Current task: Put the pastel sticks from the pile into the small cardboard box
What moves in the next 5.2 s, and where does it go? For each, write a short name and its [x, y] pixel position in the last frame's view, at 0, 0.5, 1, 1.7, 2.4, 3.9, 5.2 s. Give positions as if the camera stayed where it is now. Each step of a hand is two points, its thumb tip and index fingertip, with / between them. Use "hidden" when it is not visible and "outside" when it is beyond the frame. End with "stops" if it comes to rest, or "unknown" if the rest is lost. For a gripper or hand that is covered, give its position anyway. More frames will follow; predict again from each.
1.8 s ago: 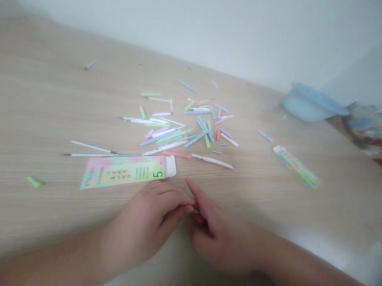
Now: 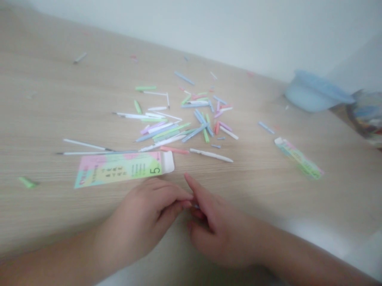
right hand: [190, 227]/[185, 174] [190, 227]/[186, 174] [191, 227]/[186, 174] [191, 227]/[185, 174] [196, 232]/[191, 171] [195, 230]/[193, 170] [201, 209]/[192, 206]

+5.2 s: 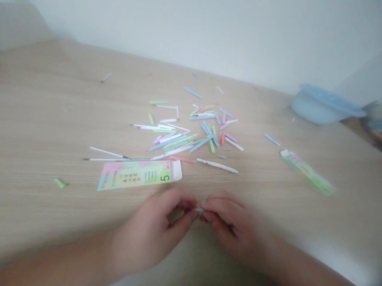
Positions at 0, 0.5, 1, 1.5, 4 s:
white pen refill: hidden hidden [182, 206] [186, 205] [170, 203]
left hand: [193, 211]/[197, 210] [187, 208]/[196, 184] [180, 208]/[180, 208] [179, 206]/[184, 207] unknown
right hand: [207, 218]/[199, 214] [201, 223]/[187, 209] [210, 207]/[200, 198] [207, 205]/[203, 199] [246, 136]/[249, 130]

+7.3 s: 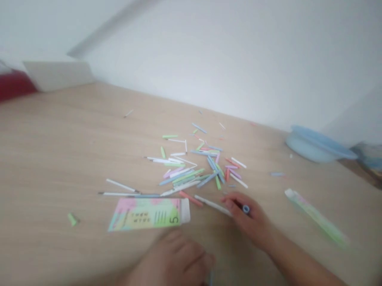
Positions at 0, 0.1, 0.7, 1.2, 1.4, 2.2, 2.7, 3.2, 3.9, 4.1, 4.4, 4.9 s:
blue pen barrel: [245, 209] [245, 237] [238, 261] [239, 244] [244, 233] [243, 236] [235, 251] [235, 258] outside [225, 276] [228, 279] outside
white pen refill: hidden hidden hidden hidden [181, 274] [189, 234] [185, 229] [181, 223] [174, 250] [165, 248] [164, 244] [167, 233]
small blue pen plunger: [211, 278] [209, 266] [208, 267] [215, 238] [222, 224] [222, 226] [214, 239] [212, 247] [211, 266] [211, 274] [211, 274] [203, 269]
left hand: [211, 284]/[213, 267] [211, 274]/[211, 251] [203, 272]/[211, 250] [203, 269]/[201, 239] outside [188, 248]/[192, 247] [188, 246]/[203, 233] [189, 241]/[200, 221] [203, 266]/[204, 270] [198, 263]/[198, 264] [202, 257]/[199, 258] [199, 249]/[194, 249]
right hand: [226, 200]/[221, 203] [226, 227]/[220, 226] [209, 273]/[204, 270] [209, 244]/[211, 250] [216, 228]/[214, 235] [216, 230]/[215, 234] [211, 246]/[207, 246] [210, 253]/[208, 256] [206, 271]/[200, 268] outside/[199, 251] outside/[203, 260] [214, 275]/[207, 273]

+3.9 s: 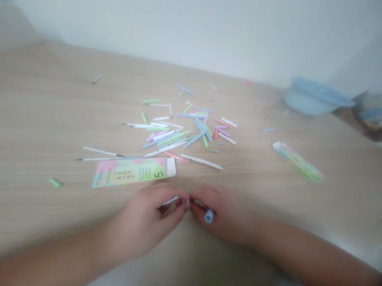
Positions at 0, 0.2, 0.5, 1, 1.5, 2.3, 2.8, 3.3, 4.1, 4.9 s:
blue pen barrel: [209, 215] [206, 209] [208, 210] [204, 223] [209, 218] [226, 211] [221, 211] [211, 223] [194, 227] [182, 195]
white pen refill: [170, 201] [162, 201] [160, 199] [161, 191] [160, 190] [161, 190] [167, 194] [171, 200] [176, 236] [168, 205]
small blue pen plunger: [192, 202] [191, 207] [191, 207] [190, 208] [191, 204] [194, 196] [191, 202] [190, 214] hidden [200, 200]
left hand: [185, 204]/[187, 207] [180, 202]/[181, 203] [182, 197]/[181, 199] [180, 191]/[178, 193] [180, 192]/[178, 194] [186, 187]/[181, 193] [188, 198]/[185, 207] [189, 208]/[184, 217] [187, 226]/[204, 225] [176, 197]/[188, 192]
right hand: [189, 207]/[185, 206] [182, 225]/[184, 195] [189, 219]/[186, 200] [200, 211]/[195, 210] [201, 209]/[190, 207] [202, 208]/[204, 211] [196, 214]/[198, 215] [187, 221]/[183, 202] [187, 223]/[177, 209] [197, 215]/[188, 191]

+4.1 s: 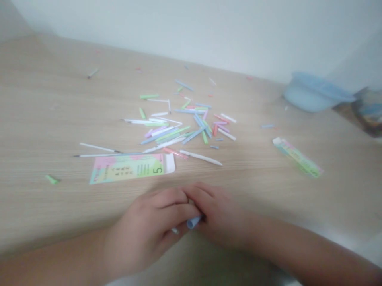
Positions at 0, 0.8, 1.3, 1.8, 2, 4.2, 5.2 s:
blue pen barrel: [193, 222] [181, 190] [187, 194] [187, 198] [187, 194] [142, 145] [144, 150]
white pen refill: [175, 230] [167, 200] [169, 186] hidden hidden [183, 203] [95, 279]
small blue pen plunger: hidden [199, 195] [194, 205] [188, 198] hidden hidden hidden
left hand: [186, 221]/[204, 219] [175, 193]/[187, 187] [177, 196]/[185, 194] [179, 199]/[187, 198] [179, 200]/[194, 191] [148, 140]/[151, 136] [143, 145]/[141, 167]
right hand: [187, 218]/[176, 204] [196, 210]/[187, 186] [193, 220]/[181, 194] [196, 207]/[185, 195] [190, 216]/[196, 179] [177, 224]/[176, 225] [110, 261]/[125, 247]

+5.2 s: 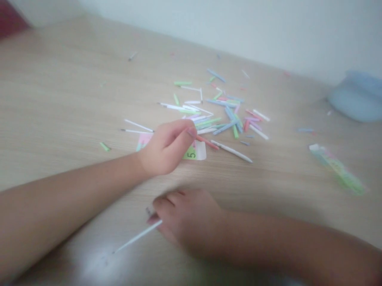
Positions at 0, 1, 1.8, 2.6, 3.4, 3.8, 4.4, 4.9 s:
blue pen barrel: [194, 133] hidden [208, 195] [196, 169] [195, 165] [194, 163] [197, 170] [200, 177]
white pen refill: [140, 235] [130, 232] [238, 184] [231, 176] [228, 180] [229, 180] [228, 181] [223, 186]
left hand: [195, 127]/[187, 148] [200, 136]/[191, 153] [223, 202]/[232, 197] [219, 168]/[215, 173] [218, 165]/[212, 170] [217, 163]/[210, 169] [218, 172]/[215, 176] [217, 180]/[219, 183]
right hand: [151, 224]/[161, 216] [152, 214]/[156, 213] [227, 188]/[221, 206] [237, 180]/[242, 201] [235, 184]/[247, 205] [235, 184]/[246, 205] [233, 186]/[244, 205] [228, 193]/[228, 204]

